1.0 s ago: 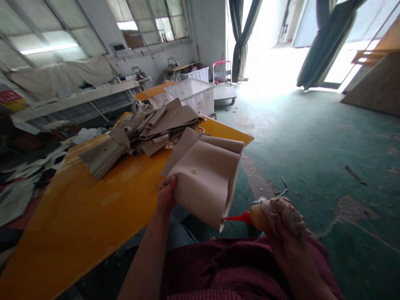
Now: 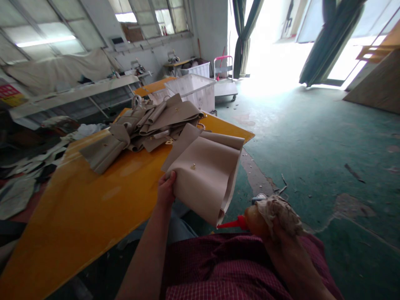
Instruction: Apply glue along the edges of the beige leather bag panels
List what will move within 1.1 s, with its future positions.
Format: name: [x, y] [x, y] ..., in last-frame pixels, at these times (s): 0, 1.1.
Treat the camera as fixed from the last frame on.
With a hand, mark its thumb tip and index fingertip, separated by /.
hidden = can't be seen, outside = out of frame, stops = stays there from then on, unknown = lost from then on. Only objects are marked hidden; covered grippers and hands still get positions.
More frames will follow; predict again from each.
cloth-wrapped glue bottle with red nozzle: [267, 219] [268, 210]
right hand: [262, 232]/[269, 220] [274, 203]/[271, 204]

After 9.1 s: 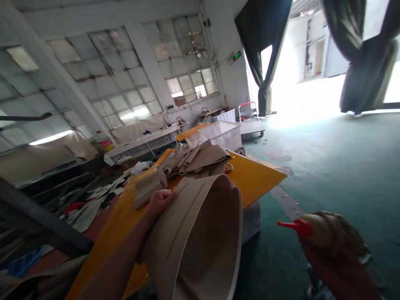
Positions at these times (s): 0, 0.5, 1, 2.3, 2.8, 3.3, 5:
beige leather bag with gold stud: [195, 238] [220, 212] [222, 214] [229, 219] [229, 222] [230, 222] [226, 213]
cloth-wrapped glue bottle with red nozzle: [327, 233] [322, 223] [317, 214] [305, 196] [305, 207] [306, 221] hidden
left hand: [178, 189]/[167, 204] [214, 179]/[203, 187] [220, 182]/[212, 188] [226, 186]/[218, 193] [226, 186]/[217, 192] [226, 187]/[219, 192] [224, 183]/[215, 186]

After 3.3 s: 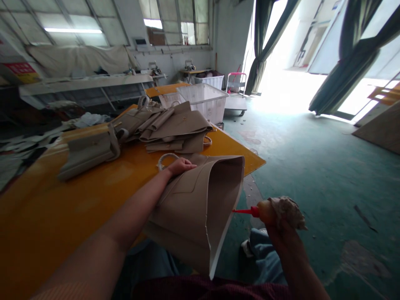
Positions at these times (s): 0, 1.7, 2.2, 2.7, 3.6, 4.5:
beige leather bag with gold stud: [196, 208] [194, 200] [197, 188] [201, 173] [197, 185] [197, 187]
cloth-wrapped glue bottle with red nozzle: [275, 212] hidden [307, 255] [298, 246] [281, 228] [283, 242]

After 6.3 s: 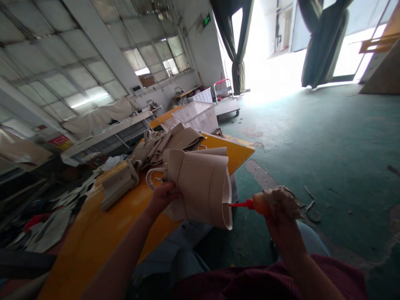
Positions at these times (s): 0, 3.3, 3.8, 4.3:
beige leather bag with gold stud: [197, 187] [194, 200] stops
cloth-wrapped glue bottle with red nozzle: hidden [269, 204] [263, 167] [262, 169]
left hand: [180, 194]/[170, 196] [178, 191]/[184, 195] [180, 191]/[184, 191] [181, 193]/[184, 191]

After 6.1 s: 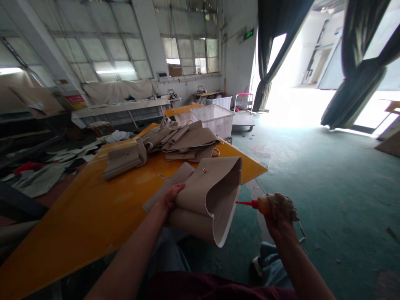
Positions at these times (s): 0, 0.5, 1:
cloth-wrapped glue bottle with red nozzle: [273, 206] [271, 231] [270, 250]
right hand: [275, 203]/[279, 198] [272, 224]/[274, 217] [266, 247]/[269, 237]

